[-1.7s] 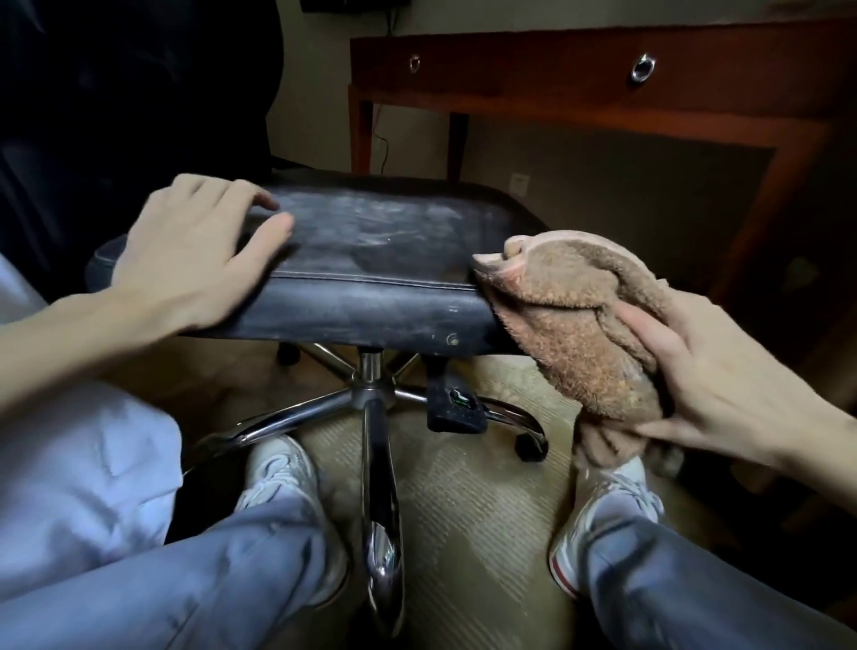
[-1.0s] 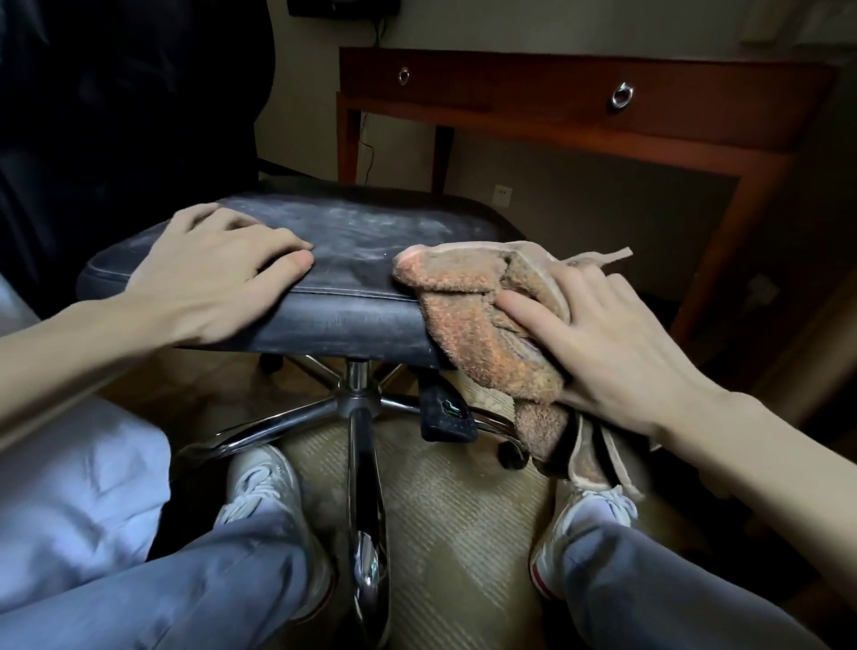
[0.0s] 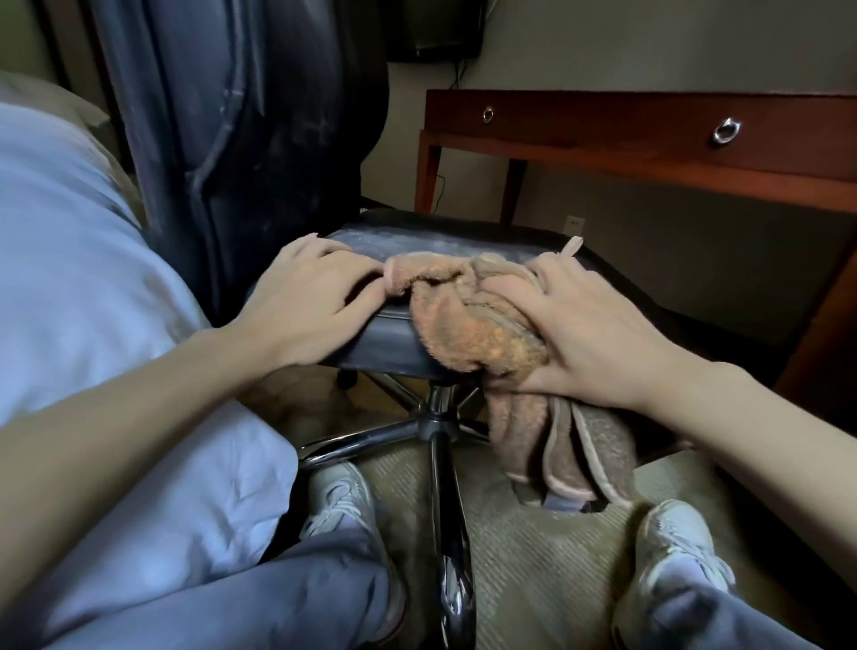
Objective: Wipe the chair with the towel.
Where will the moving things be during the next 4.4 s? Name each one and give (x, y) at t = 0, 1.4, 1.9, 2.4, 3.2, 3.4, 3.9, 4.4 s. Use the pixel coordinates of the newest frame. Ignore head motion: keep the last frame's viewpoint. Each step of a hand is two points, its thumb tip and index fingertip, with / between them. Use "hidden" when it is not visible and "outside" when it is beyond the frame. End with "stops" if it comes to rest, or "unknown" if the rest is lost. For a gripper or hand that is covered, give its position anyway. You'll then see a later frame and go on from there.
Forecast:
brown towel: (493, 342) (547, 365) (330, 337) (315, 360) (415, 411) (409, 331) (622, 309) (539, 304)
black leather swivel chair: (388, 244) (380, 273) (441, 267) (427, 266) (396, 263) (317, 251) (385, 270) (371, 257)
left hand: (382, 279)/(382, 279) (286, 169)/(365, 218) (278, 176)/(356, 226) (287, 181)/(371, 230) (267, 184)/(348, 223) (277, 168)/(343, 213) (275, 158)/(335, 215) (319, 158)/(341, 208)
right hand: (488, 381)/(483, 283) (543, 358)/(534, 339) (372, 387)/(349, 361) (357, 426)/(310, 393) (431, 437)/(424, 385) (401, 329)/(386, 257) (622, 260)/(603, 221) (472, 258)/(483, 265)

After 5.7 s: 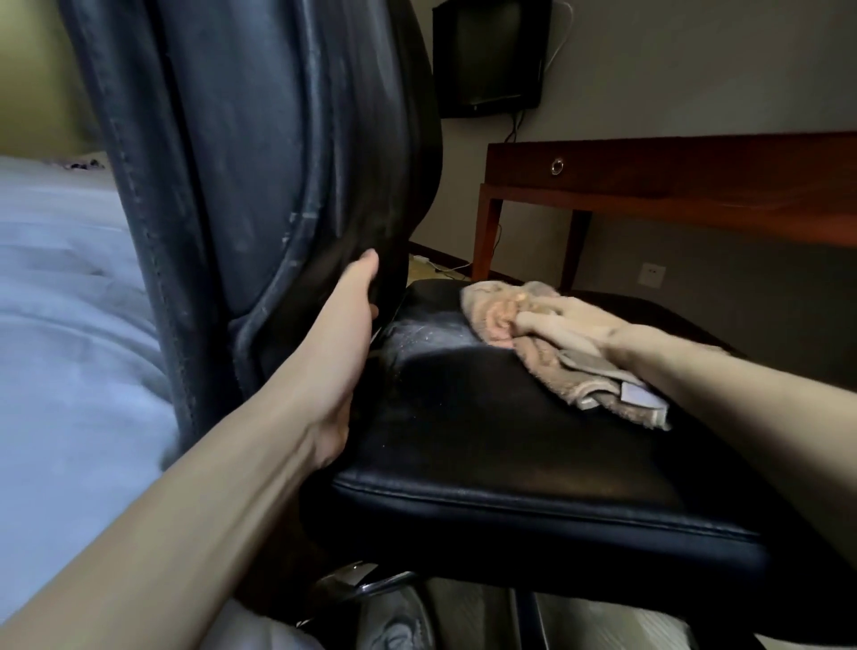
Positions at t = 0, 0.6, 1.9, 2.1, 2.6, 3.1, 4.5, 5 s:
brown towel: (549, 351) (600, 437) (665, 338) (609, 329) (500, 517) (749, 375) (511, 459) (621, 332)
black leather swivel chair: (435, 375) (417, 358) (458, 379) (452, 376) (460, 339) (477, 380) (462, 333) (457, 383)
left hand: (373, 247)/(387, 294) (368, 250)/(410, 314) (372, 273)/(404, 311) (376, 275)/(406, 316) (363, 260)/(408, 317) (377, 273)/(414, 314) (413, 286)/(432, 315) (436, 319)/(444, 339)
right hand: (510, 318)/(510, 318) (610, 360)/(574, 348) (627, 281)/(673, 235) (584, 327)/(604, 328) (549, 504)/(533, 495) (695, 292)/(719, 249) (588, 478)/(558, 468) (586, 314)/(622, 260)

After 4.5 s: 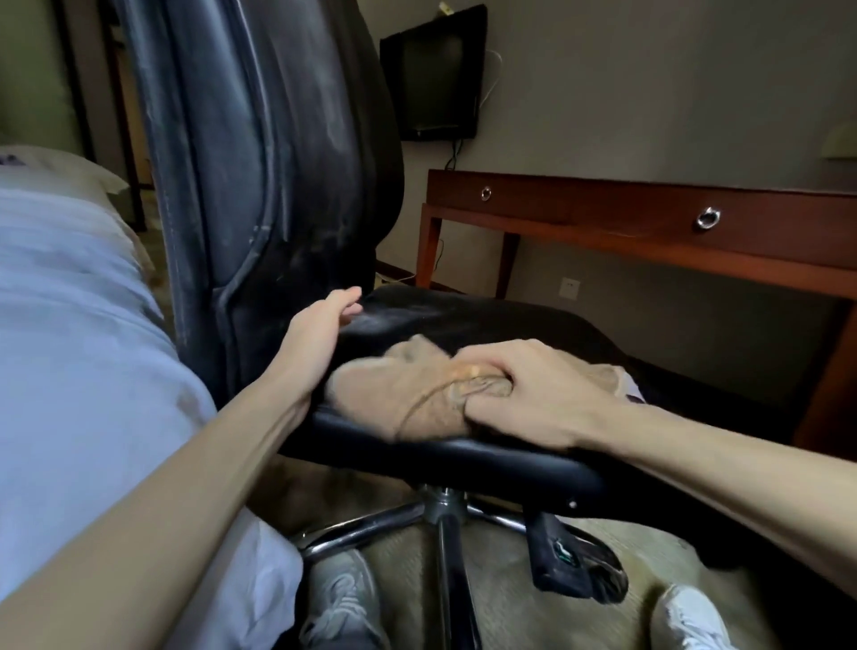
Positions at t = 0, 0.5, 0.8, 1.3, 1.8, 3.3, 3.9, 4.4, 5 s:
brown towel: (422, 395) (518, 327) (486, 322) (461, 284) (448, 319) (395, 323) (423, 296) (364, 334) (371, 350)
black leather swivel chair: (395, 322) (386, 355) (390, 355) (379, 348) (364, 331) (353, 327) (354, 320) (362, 357) (356, 382)
left hand: (359, 287)/(374, 310) (375, 310)/(382, 328) (383, 290)/(383, 314) (356, 245)/(383, 278) (339, 275)/(352, 299) (324, 285)/(352, 287) (325, 284)/(357, 299) (326, 279)/(357, 293) (314, 277)/(356, 286)
right hand: (468, 403)/(451, 399) (491, 312)/(521, 274) (480, 331)/(485, 311) (464, 291)/(467, 272) (426, 293)/(433, 299) (385, 318)/(388, 321) (407, 290)/(432, 286) (379, 346)/(369, 351) (356, 354)/(376, 343)

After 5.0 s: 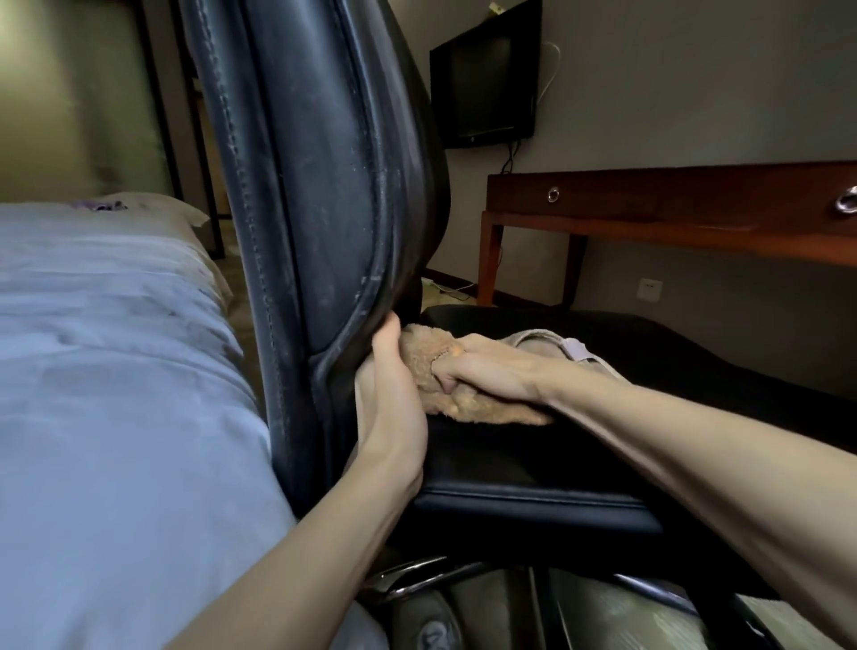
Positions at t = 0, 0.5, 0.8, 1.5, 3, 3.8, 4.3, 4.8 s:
brown towel: (455, 386) (492, 360) (419, 417) (374, 472) (508, 536) outside (402, 340) outside
black leather swivel chair: (462, 449) (466, 567) (466, 567) (466, 567) (433, 441) (412, 342) (336, 126) (330, 307)
left hand: (394, 310)/(441, 317) (319, 346)/(392, 353) (307, 347)/(376, 347) (299, 287)/(371, 284) (223, 284)/(252, 275) (208, 213)/(276, 228) (149, 188)/(271, 194) (150, 174)/(245, 184)
right hand: (439, 390)/(461, 378) (465, 337)/(470, 315) (413, 439)/(404, 427) (386, 506)/(403, 470) (570, 588)/(511, 529) outside (440, 425)/(368, 367) outside

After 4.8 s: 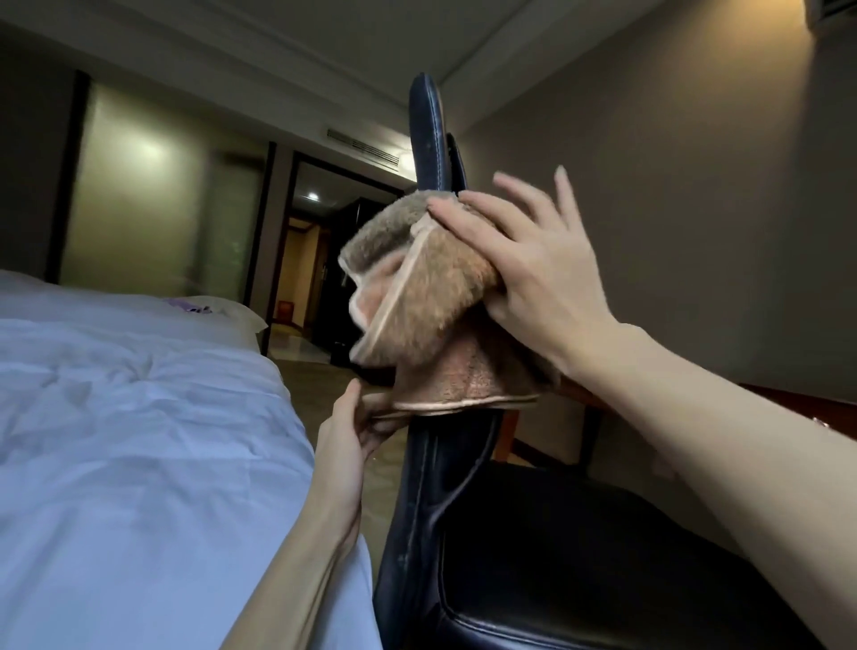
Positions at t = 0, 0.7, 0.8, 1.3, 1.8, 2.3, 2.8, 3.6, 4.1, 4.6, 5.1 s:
brown towel: (435, 308) (457, 586) (497, 541) (425, 263) (483, 395) (448, 256) (417, 441) (454, 575) (441, 601) outside (438, 599)
black leather swivel chair: (462, 482) (461, 437) (457, 413) (457, 471) (445, 557) (441, 474) (417, 524) (456, 465) (464, 495) (498, 509) (524, 507)
left hand: (361, 382)/(405, 394) (342, 388)/(406, 394) (352, 387)/(409, 393) (362, 391)/(409, 394) (325, 404)/(398, 398) (348, 418)/(401, 397) (347, 409)/(396, 392) (346, 409)/(402, 389) (356, 410)/(417, 397) (373, 413)/(434, 402) (374, 401)/(450, 412)
right hand: (486, 267)/(445, 201) (493, 559)/(457, 528) (541, 501)/(503, 455) (459, 283)/(438, 194) (456, 470)/(439, 414) (458, 274)/(440, 188) (448, 496)/(434, 407) (463, 537)/(429, 517) (479, 609)/(443, 549) outside/(468, 596) (464, 593)/(449, 532)

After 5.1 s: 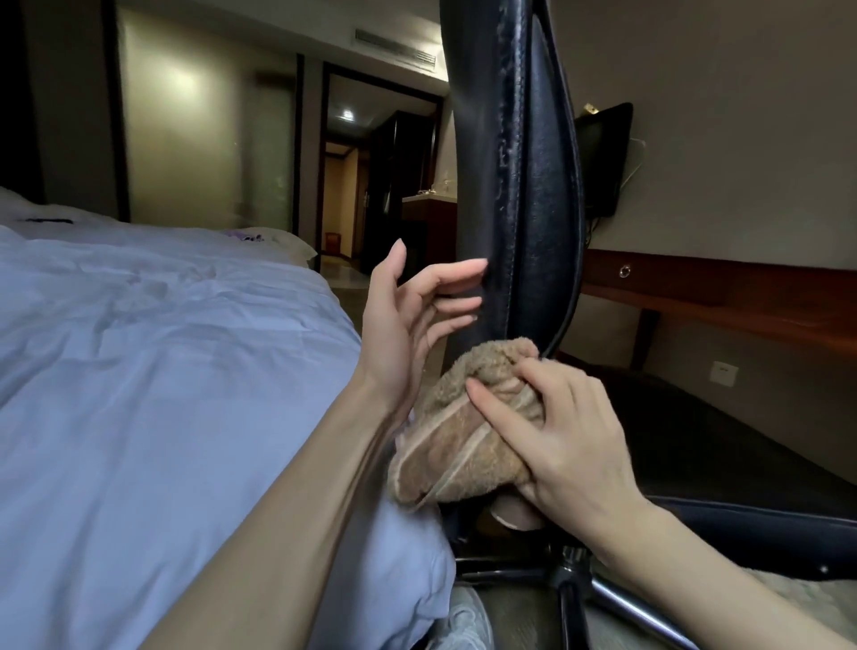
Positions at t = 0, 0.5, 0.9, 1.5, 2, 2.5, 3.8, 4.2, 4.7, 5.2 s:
brown towel: (469, 429) (489, 331) (531, 509) (494, 345) (459, 49) (478, 186) (620, 273) (620, 310) (610, 287) (608, 154)
black leather swivel chair: (542, 322) (520, 449) (514, 372) (526, 192) (517, 250) (470, 321) (482, 341) (503, 325) (500, 267) (529, 247)
left hand: (401, 250)/(479, 269) (421, 238)/(498, 271) (402, 251)/(480, 269) (390, 178)/(464, 205) (374, 7)/(436, 24) (377, 128)/(438, 167) (468, 124)/(439, 99) (484, 111)/(436, 79) (456, 17)/(434, 41) outside
right hand: (492, 424)/(478, 377) (531, 294)/(505, 261) (472, 544)/(483, 558) (519, 272)/(506, 269) (492, 56)/outside (514, 96)/(495, 121) (654, 283)/(624, 197) (632, 288)/(614, 230) (618, 304)/(624, 261) (611, 146)/(605, 117)

